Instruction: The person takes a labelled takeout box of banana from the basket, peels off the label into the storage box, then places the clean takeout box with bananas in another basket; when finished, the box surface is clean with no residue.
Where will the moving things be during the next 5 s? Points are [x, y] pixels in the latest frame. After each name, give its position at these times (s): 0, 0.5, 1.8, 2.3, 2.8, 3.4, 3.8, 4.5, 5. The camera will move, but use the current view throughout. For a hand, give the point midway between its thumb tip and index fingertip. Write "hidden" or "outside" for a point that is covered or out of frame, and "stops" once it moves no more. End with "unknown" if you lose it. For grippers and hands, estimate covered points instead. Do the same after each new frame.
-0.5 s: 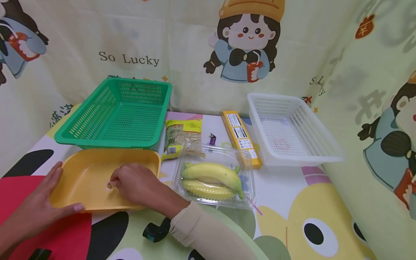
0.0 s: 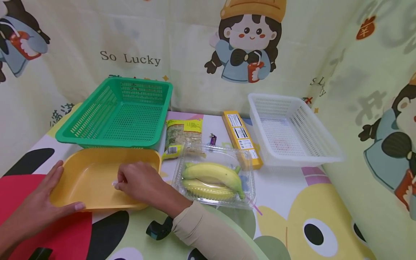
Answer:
rolled white paper label: [116, 185] [121, 192] [127, 188] stops
left hand: [70, 184] [70, 185] [95, 176] [137, 168] [168, 174] [184, 178] [189, 180] [191, 177] [189, 169]
right hand: [114, 188] [115, 184] [137, 179] [166, 176] [205, 171] [240, 172] [246, 185] [246, 180] [246, 174]

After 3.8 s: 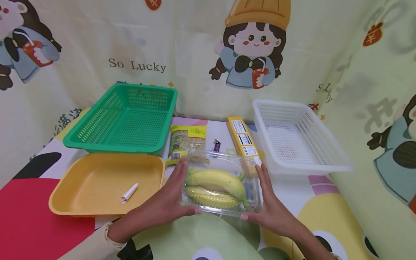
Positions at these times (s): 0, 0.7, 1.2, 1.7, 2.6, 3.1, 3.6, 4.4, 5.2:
clear plastic takeout box with bananas: [220, 183] [221, 182] [218, 174] [211, 160] [182, 136] [158, 123] [137, 115] [122, 116] [126, 124]
left hand: [192, 185] [194, 182] [192, 174] [180, 161] [148, 136] [123, 121] [104, 112] [89, 109] [94, 119]
right hand: [250, 192] [250, 187] [249, 181] [244, 169] [215, 142] [191, 124] [170, 114] [149, 113] [148, 124]

